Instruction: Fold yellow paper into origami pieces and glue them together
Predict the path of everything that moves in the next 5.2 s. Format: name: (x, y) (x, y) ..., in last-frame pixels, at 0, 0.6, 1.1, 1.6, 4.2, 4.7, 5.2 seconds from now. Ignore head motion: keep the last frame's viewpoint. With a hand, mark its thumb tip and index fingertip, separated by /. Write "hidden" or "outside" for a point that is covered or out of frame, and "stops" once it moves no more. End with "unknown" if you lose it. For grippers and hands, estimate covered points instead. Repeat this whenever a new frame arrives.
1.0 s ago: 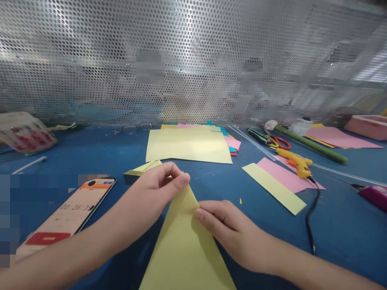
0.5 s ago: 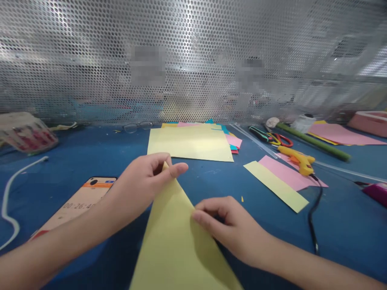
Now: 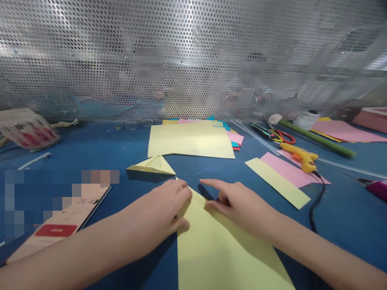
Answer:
yellow paper sheet: (215, 250) (215, 252) (218, 261) (211, 262) (202, 214) stops
left hand: (184, 219)/(189, 210) (191, 234)/(188, 188) (184, 228)/(187, 186) (198, 255)/(201, 195) unknown
right hand: (206, 203)/(198, 184) (199, 213)/(191, 197) (198, 207)/(191, 191) (214, 221)/(213, 224) (229, 218)/(208, 199) (225, 213)/(212, 225) (222, 213)/(213, 221)

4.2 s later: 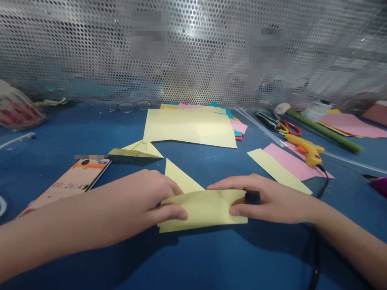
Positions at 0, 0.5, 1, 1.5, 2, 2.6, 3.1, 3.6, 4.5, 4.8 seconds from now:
yellow paper sheet: (200, 205) (196, 206) (197, 206) (195, 206) stops
right hand: (229, 211)/(207, 190) (225, 205)/(210, 217) (221, 204)/(211, 212) (221, 202)/(207, 209) (216, 219)/(205, 209) (217, 213)/(197, 227) (217, 216)/(197, 231) (214, 224)/(195, 231) (220, 228)/(204, 220) (233, 217)/(211, 211)

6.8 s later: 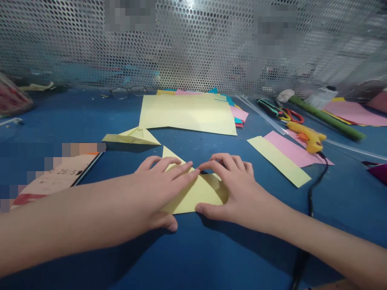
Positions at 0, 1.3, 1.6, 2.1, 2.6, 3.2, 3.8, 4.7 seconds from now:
yellow paper sheet: (195, 192) (187, 187) (187, 188) (195, 185) (189, 220) (204, 219) (214, 222) (206, 216)
right hand: (196, 207)/(197, 173) (239, 195)/(212, 200) (235, 192)/(210, 197) (223, 176)/(204, 157) (230, 185)/(205, 153) (226, 166)/(208, 167) (224, 171)/(210, 174) (225, 173)/(209, 179)

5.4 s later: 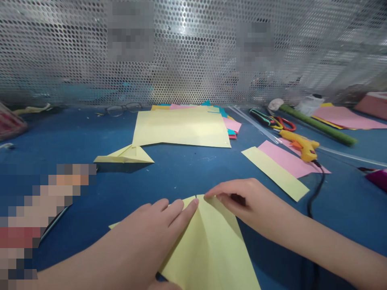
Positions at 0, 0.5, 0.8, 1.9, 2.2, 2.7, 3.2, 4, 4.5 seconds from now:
yellow paper sheet: (200, 246) (198, 238) (192, 237) (181, 219) (182, 221) (180, 219) stops
yellow paper strip: hidden hidden (226, 234) (237, 224) (240, 225) (245, 227) (246, 226) (248, 226) (251, 222)
left hand: (175, 289)/(197, 205) (187, 283)/(199, 206) (186, 282)/(201, 207) (192, 259)/(208, 221) (189, 260)/(210, 228) (188, 272)/(213, 237) (181, 287)/(223, 240) unknown
right hand: (222, 195)/(205, 201) (217, 187)/(205, 185) (220, 191)/(205, 187) (225, 195)/(212, 198) (227, 195)/(214, 197) (229, 204)/(216, 200) (238, 223)/(239, 217) (270, 274)/(265, 253) (272, 275)/(267, 253)

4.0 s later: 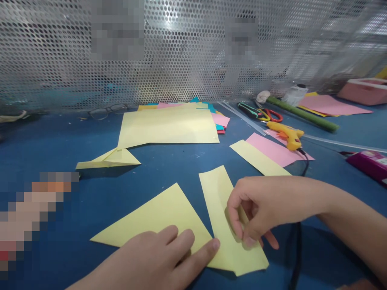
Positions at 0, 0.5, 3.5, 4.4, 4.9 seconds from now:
yellow paper sheet: (166, 219) (166, 220) (164, 212) (159, 195) (193, 231)
yellow paper strip: (229, 219) (231, 215) (257, 157) stops
right hand: (249, 265)/(246, 244) (252, 265)/(249, 244) (200, 273)/(179, 184) (207, 185)/(194, 193) (207, 184)/(203, 192)

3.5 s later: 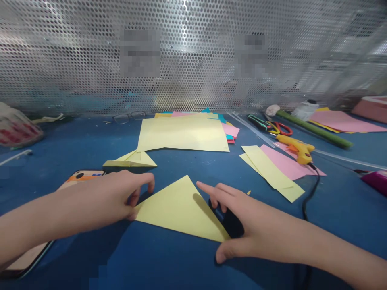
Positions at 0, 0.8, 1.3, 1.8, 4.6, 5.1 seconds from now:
yellow paper sheet: (181, 209) (180, 192) (209, 227) (211, 227) (197, 217) (197, 220)
right hand: (214, 266)/(194, 186) (222, 188)/(212, 194) (222, 187)/(219, 194) (218, 198)/(219, 199) (220, 221)/(228, 226) (219, 217)/(204, 205)

